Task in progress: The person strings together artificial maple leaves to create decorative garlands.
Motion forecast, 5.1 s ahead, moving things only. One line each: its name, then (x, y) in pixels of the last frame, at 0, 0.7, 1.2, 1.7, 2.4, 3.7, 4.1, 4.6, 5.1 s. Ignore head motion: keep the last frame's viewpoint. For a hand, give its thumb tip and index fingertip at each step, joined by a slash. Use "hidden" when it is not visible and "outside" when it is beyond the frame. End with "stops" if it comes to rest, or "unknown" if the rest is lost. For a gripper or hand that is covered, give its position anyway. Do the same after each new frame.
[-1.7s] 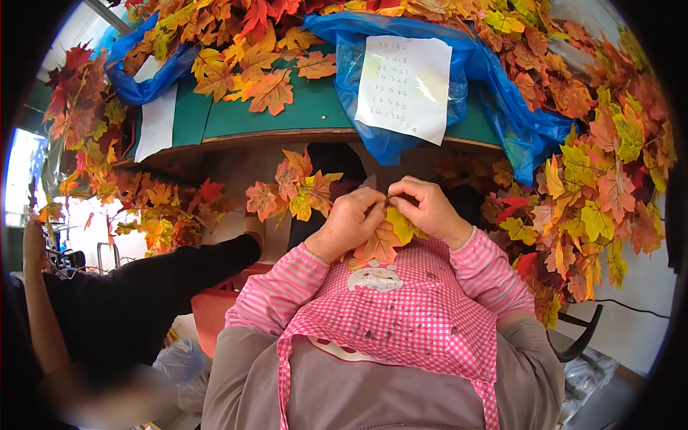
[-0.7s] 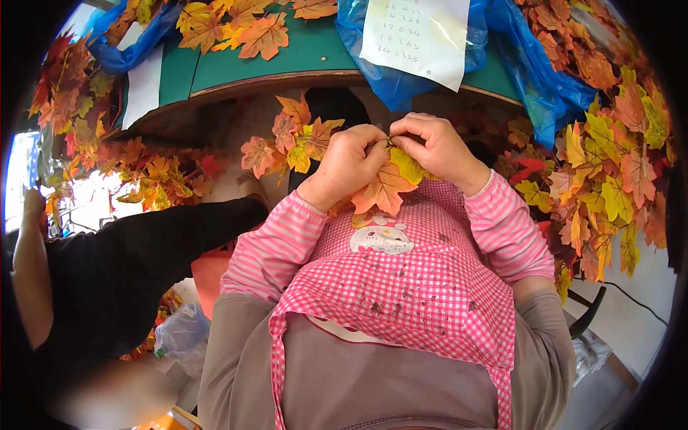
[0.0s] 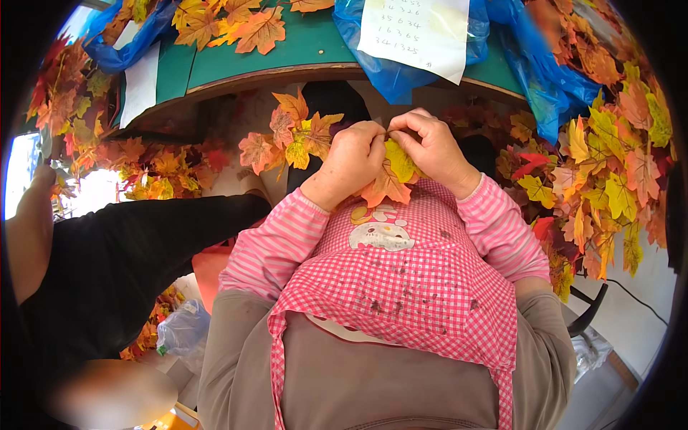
maple leaf garland in progress: (320, 153) (315, 165) (309, 151) (313, 148) (303, 159) (312, 161) (307, 156) (315, 159) (316, 160)
yellow-green maple leaf: (399, 160) (362, 187) (331, 192) (343, 195) (297, 202) hidden hidden hidden hidden
yellow-green maple leaf: hidden hidden hidden hidden hidden outside outside (469, 98) (407, 146)
left hand: (381, 138)/(382, 133) (349, 147)/(348, 146) (337, 145)/(331, 135) (361, 138)/(352, 118) (321, 134)/(319, 133) (374, 143)/(374, 137) (373, 143)/(373, 135) (376, 133)/(374, 126) (379, 130)/(379, 126)
right hand: (396, 135)/(394, 128) (392, 148)/(384, 134) (373, 121)/(367, 124) (397, 132)/(386, 123) (350, 141)/(339, 131) outside unknown

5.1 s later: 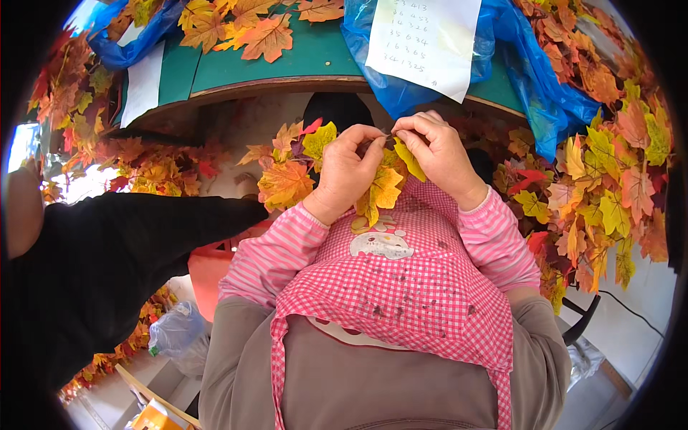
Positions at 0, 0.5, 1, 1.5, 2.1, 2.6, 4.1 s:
yellow-green maple leaf: (409, 159) (404, 157) (401, 163) (386, 168) (381, 179) (386, 188) (381, 172)
left hand: (382, 142)/(381, 138) (382, 141)/(381, 138) (380, 147)/(376, 137) (371, 143)/(380, 128) (348, 154)/(362, 149) (384, 158)/(369, 158) (369, 150)/(369, 144)
right hand: (401, 134)/(398, 131) (398, 132)/(393, 129) (393, 140)/(390, 135) (397, 157)/(395, 137) (403, 138)/(392, 125) (399, 152)/(397, 143) outside

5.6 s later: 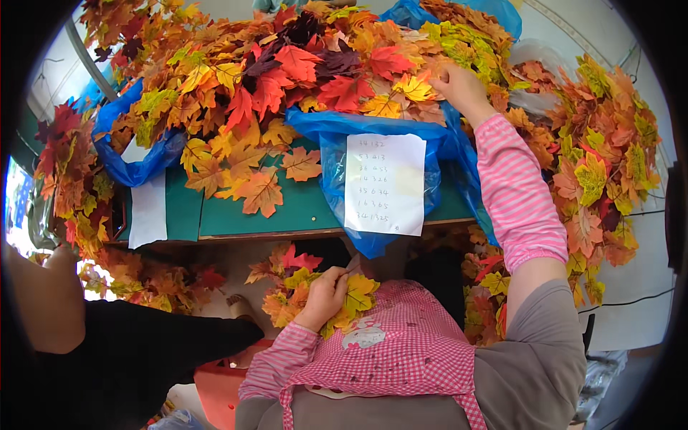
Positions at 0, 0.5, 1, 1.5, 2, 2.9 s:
yellow-green maple leaf: (359, 292) (359, 293) (360, 297) (356, 299) (369, 304) (368, 308)
yellow-orange maple leaf: (414, 88) (389, 88) (428, 85) (382, 279) (385, 286) (383, 293)
left hand: (347, 276)/(346, 273) (345, 277)/(344, 272) (345, 280)/(344, 276) (347, 271)/(347, 264) (357, 283)/(358, 276) (360, 284)/(362, 280)
right hand: (428, 80)/(440, 81) (409, 73)/(407, 72) (423, 56)/(418, 53) (413, 259)/(409, 259) (379, 268)/(375, 265) (376, 275)/(371, 272)

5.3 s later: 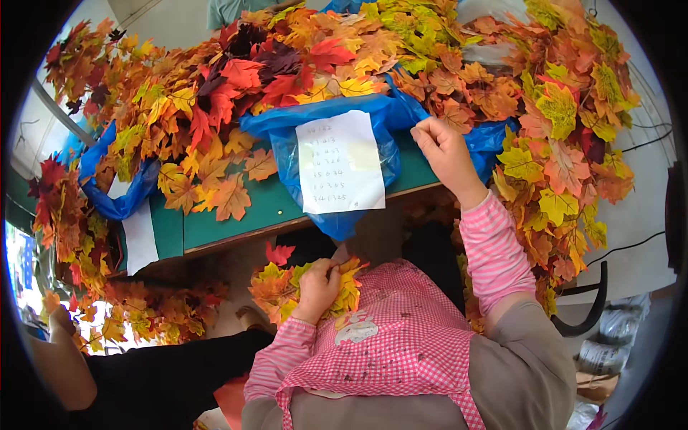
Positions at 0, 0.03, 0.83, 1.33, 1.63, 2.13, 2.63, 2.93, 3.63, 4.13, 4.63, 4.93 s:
salmon maple leaf: hidden hidden hidden hidden (432, 52) (368, 247) (367, 262) (366, 266) (365, 275) (366, 276) (349, 291) (338, 299)
right hand: (412, 133)/(415, 138) (413, 127)/(411, 128) (424, 58)/(432, 76) (390, 58)/(394, 59) (422, 28)/(420, 28) (358, 225)/(355, 224) (357, 247)/(353, 247) unknown

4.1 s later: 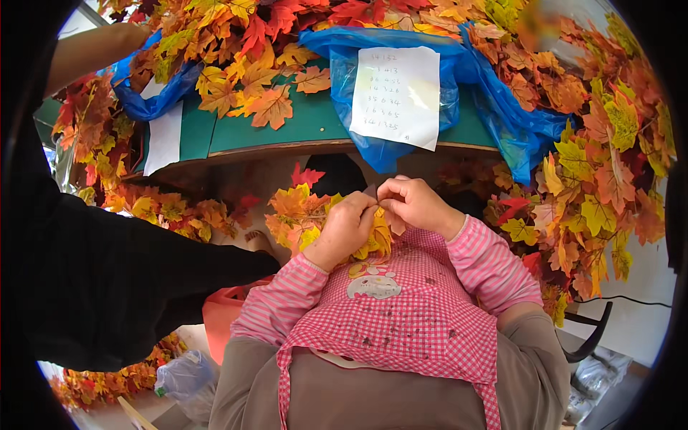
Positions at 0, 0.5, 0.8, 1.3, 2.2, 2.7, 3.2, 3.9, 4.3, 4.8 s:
maple leaf garland in progress: (317, 218) (322, 224) (323, 223) (310, 212) (300, 224) (305, 219) (306, 225) stops
salmon maple leaf: (394, 221) (373, 232) (359, 238) (356, 242) (346, 246) (354, 248) (358, 244) (367, 249) stops
red maple leaf: hidden hidden hidden hidden (344, 10) (369, 10) (431, 9) hidden hidden (431, 200)
left hand: (373, 208)/(373, 204) (369, 191)/(372, 202) (365, 209)/(366, 207) (358, 217)/(356, 207) (355, 214)/(358, 205) (363, 220)/(365, 211) (363, 215)/(363, 211) (368, 209)/(369, 205) stops
right hand: (384, 203)/(381, 198) (373, 232)/(366, 209) (401, 208)/(391, 196) (384, 204)/(377, 199) (397, 98)/(394, 104) outside outside (394, 198)/(388, 194) (389, 196)/(386, 195) (387, 202)/(381, 198)

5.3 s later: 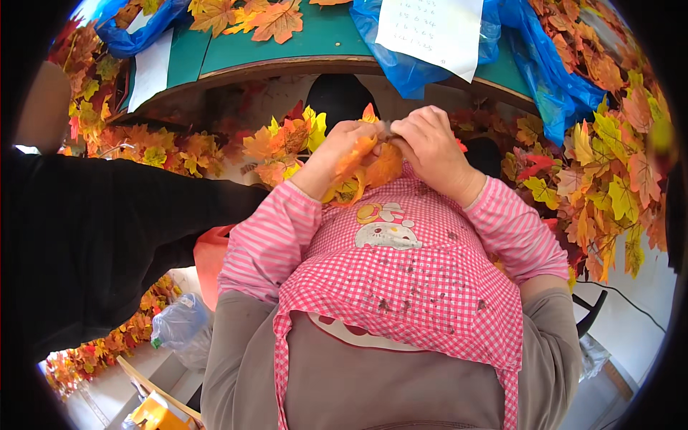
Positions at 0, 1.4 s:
red maple leaf: (458, 146) (407, 180)
left hand: (381, 128)/(385, 136) (400, 145)/(406, 134)
right hand: (399, 142)/(396, 132) (418, 123)/(413, 116)

